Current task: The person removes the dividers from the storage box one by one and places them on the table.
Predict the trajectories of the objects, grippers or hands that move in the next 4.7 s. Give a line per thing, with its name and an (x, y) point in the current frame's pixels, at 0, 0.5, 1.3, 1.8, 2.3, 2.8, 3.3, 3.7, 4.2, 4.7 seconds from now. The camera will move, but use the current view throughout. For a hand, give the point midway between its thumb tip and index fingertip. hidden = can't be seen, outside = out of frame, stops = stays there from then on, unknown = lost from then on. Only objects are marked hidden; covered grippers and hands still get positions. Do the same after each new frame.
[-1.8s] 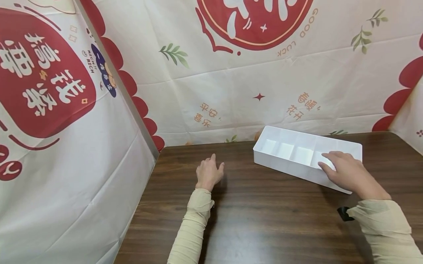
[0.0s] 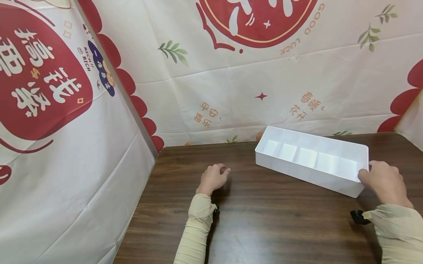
white plastic storage box: (311, 159) (303, 161) (292, 163) (277, 168) (270, 168) stops
left hand: (235, 168) (236, 168) (237, 168) (234, 164) (230, 165) (228, 167) (225, 168) stops

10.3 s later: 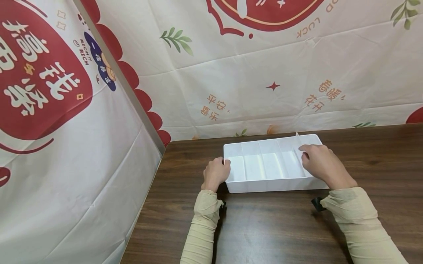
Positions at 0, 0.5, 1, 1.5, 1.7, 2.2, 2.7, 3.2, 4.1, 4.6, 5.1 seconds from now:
white plastic divider: (302, 155) (303, 155) (304, 154) (305, 152) (305, 152) (305, 152) (304, 153) (307, 151) (317, 143) (324, 141) (341, 140)
right hand: (309, 152) (309, 150) (311, 148) (313, 147) (313, 147) (313, 147) (312, 147) (316, 145) (328, 137) (338, 135) (356, 134)

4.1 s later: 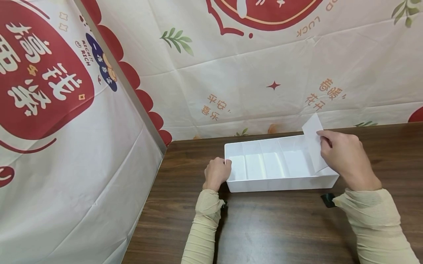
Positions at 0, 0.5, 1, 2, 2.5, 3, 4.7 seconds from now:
white plastic divider: (317, 142) (324, 140) (342, 139) (360, 145) (359, 150) (357, 152) (357, 157)
right hand: (328, 136) (338, 134) (357, 133) (376, 138) (374, 143) (372, 146) (373, 156)

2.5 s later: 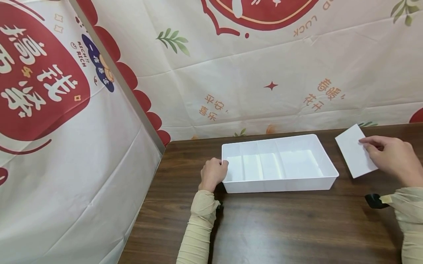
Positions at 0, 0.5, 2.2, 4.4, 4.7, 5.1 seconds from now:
white plastic divider: (357, 151) (355, 154) (356, 158) hidden (356, 162) (355, 163)
right hand: (373, 144) (370, 147) (373, 157) unknown

